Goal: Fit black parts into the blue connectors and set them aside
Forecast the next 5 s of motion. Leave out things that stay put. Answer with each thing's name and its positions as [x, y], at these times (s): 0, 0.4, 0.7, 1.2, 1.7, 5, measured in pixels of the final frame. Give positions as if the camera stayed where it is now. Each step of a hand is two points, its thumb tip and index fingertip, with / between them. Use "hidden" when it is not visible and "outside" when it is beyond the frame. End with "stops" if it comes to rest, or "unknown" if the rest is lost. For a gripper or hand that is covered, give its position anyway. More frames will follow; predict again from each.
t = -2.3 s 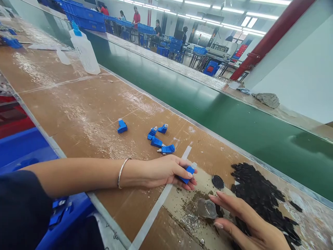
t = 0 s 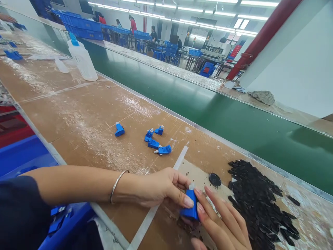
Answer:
blue connector: [189, 204] [159, 118] [150, 117] [128, 116] stops
blue connector: [164, 150] [164, 150] [164, 150] [166, 149] [176, 153] [192, 203]
left hand: [200, 209]/[196, 199] [154, 121]/[159, 117] [134, 120]/[135, 121] [170, 155]/[166, 146] [166, 157]/[173, 161] [199, 205]/[199, 191]

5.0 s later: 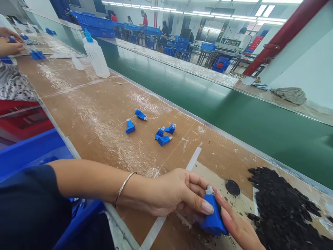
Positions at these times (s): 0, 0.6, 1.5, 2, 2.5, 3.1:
blue connector: [212, 215] [192, 156] hidden hidden [140, 126] [140, 126]
blue connector: [160, 133] [160, 133] hidden hidden [184, 166] [186, 168]
left hand: [223, 220]/[218, 200] [203, 149]/[201, 147] [168, 127]/[161, 128] [166, 122]/[163, 123] [187, 170]/[187, 165] [186, 173]/[185, 169]
right hand: [212, 230]/[220, 214] [271, 209]/[264, 202] unknown

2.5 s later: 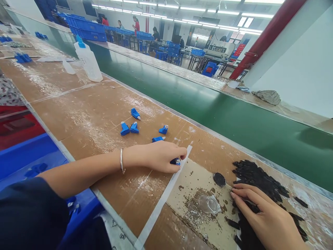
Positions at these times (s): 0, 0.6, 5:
blue connector: [176, 162] [178, 164] [197, 195]
left hand: [179, 167]/[179, 162] [179, 169]/[178, 166] [208, 212]/[205, 207]
right hand: [237, 192]/[233, 197] [235, 194]/[231, 197] [199, 220]/[207, 193]

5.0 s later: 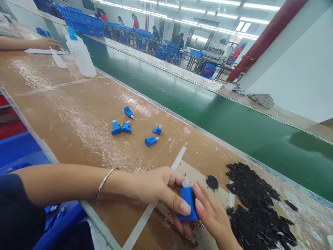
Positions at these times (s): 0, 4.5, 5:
blue connector: [187, 202] [137, 120] [137, 120]
blue connector: [157, 130] [177, 215] [177, 196]
left hand: [197, 223]/[195, 215] [183, 244]/[179, 236] [187, 225]/[181, 216]

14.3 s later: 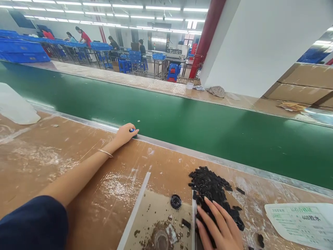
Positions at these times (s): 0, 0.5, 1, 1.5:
blue connector: [133, 130] [138, 189] [136, 190] [145, 206]
left hand: [138, 130]/[135, 132] [142, 191]/[143, 185] [136, 193]/[140, 190] [143, 210]/[149, 203]
right hand: [199, 218]/[196, 205] [191, 193]/[192, 190] [193, 202]/[191, 197] [192, 216]/[186, 204]

